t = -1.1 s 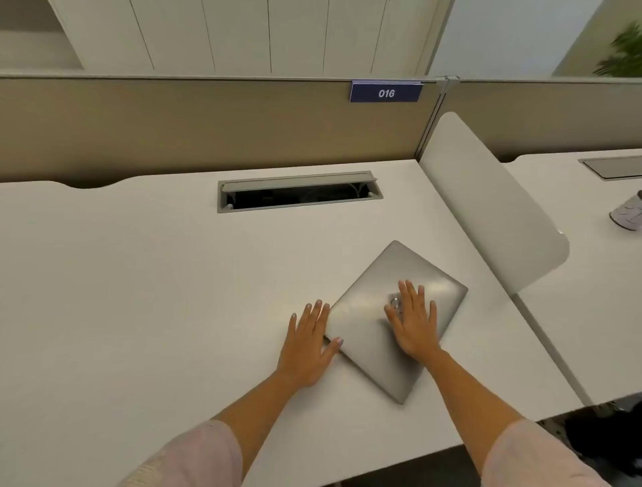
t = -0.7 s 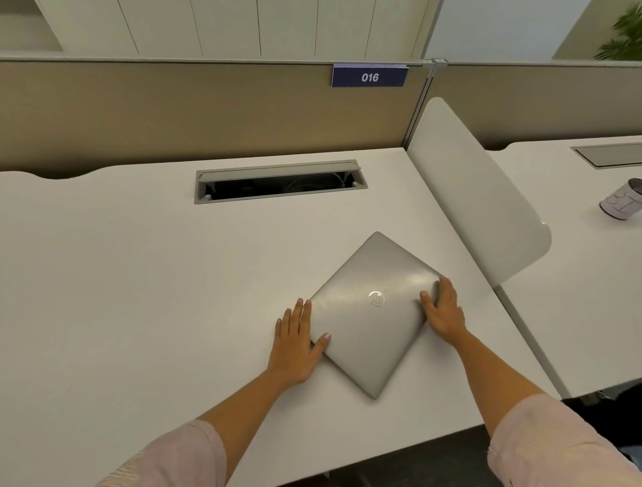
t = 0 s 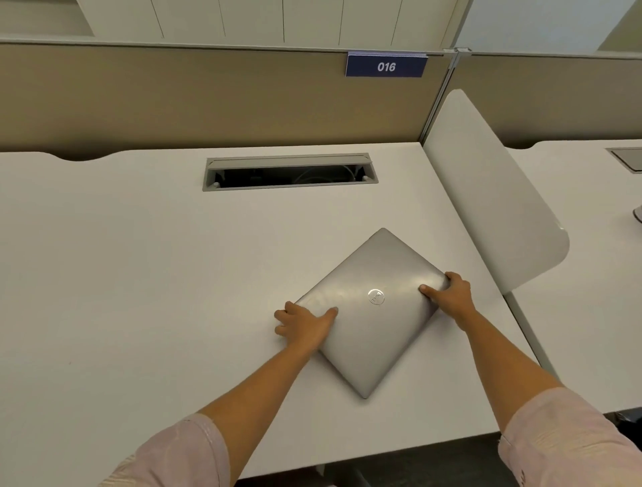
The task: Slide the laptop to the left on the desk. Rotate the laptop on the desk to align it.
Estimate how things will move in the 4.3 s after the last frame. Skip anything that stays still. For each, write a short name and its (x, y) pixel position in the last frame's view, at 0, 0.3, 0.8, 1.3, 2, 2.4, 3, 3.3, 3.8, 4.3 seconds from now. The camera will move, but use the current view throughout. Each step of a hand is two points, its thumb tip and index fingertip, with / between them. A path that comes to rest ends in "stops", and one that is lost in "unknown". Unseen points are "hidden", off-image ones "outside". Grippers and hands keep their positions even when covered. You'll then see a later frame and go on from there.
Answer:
silver Dell laptop: (375, 302) (364, 303) (286, 296) (233, 289) (229, 284) (228, 283) (227, 284) (223, 283) (217, 279) (218, 278)
left hand: (335, 307)/(293, 309) (318, 301)/(281, 314) (233, 294)/(187, 308) (176, 288)/(142, 302) (207, 315)/(177, 290) (231, 349)/(189, 304) (206, 350)/(187, 294) (187, 345)/(180, 282) (176, 332)/(166, 279) (197, 327)/(185, 281)
right hand: (419, 287)/(446, 275) (408, 287)/(435, 275) (335, 279)/(360, 263) (287, 273)/(313, 259) (278, 268)/(290, 247) (279, 268)/(292, 247) (278, 283)/(301, 263) (271, 293)/(298, 276) (248, 307)/(261, 280) (235, 320)/(245, 284)

